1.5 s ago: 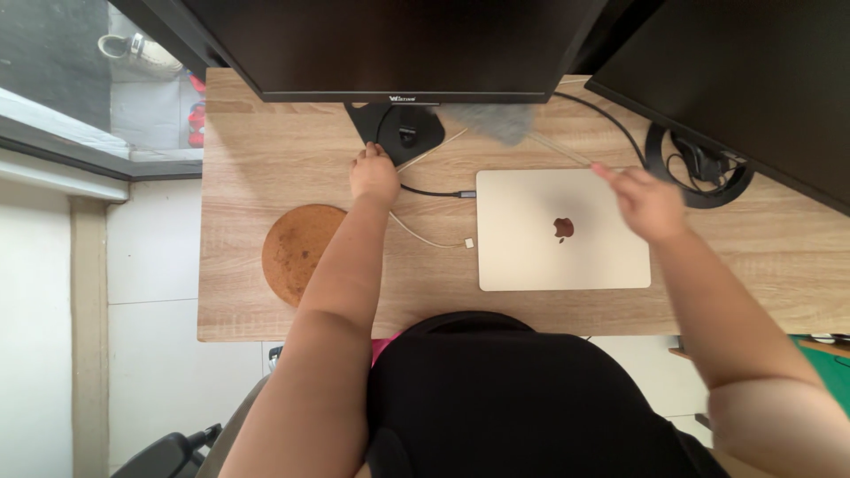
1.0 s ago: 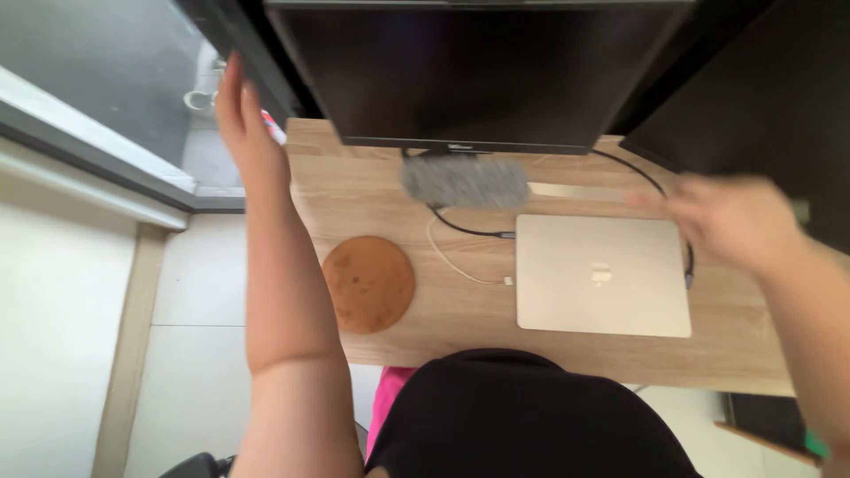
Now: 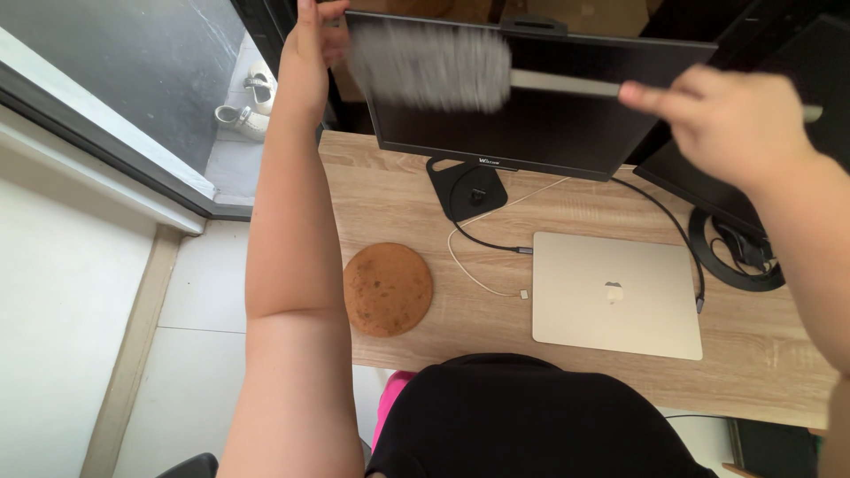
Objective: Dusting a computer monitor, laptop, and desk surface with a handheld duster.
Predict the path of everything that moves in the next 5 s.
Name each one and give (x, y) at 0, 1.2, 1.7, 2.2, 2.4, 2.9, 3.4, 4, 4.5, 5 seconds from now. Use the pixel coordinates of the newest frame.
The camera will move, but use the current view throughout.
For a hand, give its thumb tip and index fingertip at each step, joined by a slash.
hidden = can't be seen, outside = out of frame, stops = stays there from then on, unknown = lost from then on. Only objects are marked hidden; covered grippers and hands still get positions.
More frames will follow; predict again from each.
gray fluffy duster with metal handle: (489, 76) (612, 119) (667, 144) (681, 149) (712, 105) (508, 159) (562, 171) (689, 88) (743, 48) outside
left hand: outside/(346, 0) outside outside outside outside (299, 2)/outside (301, 1)/outside (299, 19)/(300, 2) outside (310, 10)/outside
right hand: (677, 99)/(627, 93) (822, 135)/(772, 125) outside/(837, 143) outside/(849, 161) outside (629, 188)/(603, 173) (687, 214)/(671, 199) (813, 215)/(812, 187) outside (548, 97)/(518, 63)

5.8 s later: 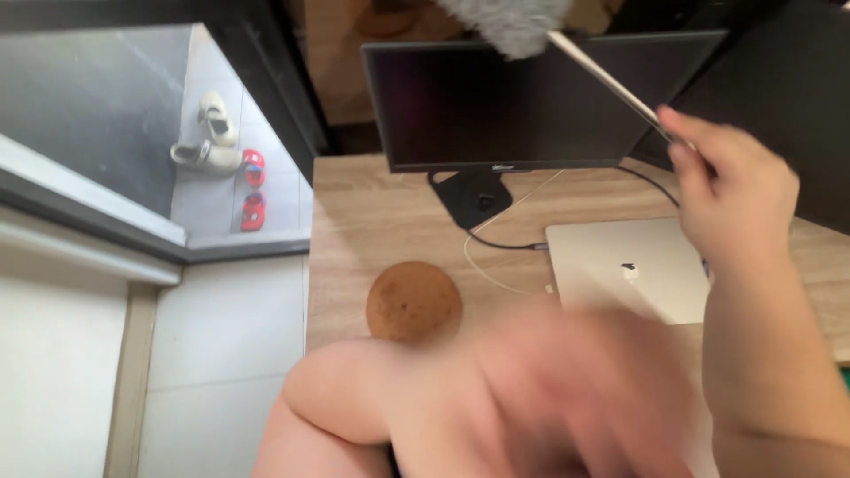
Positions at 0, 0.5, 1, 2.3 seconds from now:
gray fluffy duster with metal handle: (535, 23) (540, 81) (550, 159) (755, 153)
right hand: (677, 146)/(670, 112) (650, 198)/(646, 179) (654, 197)/(641, 194) (794, 264)/(791, 246)

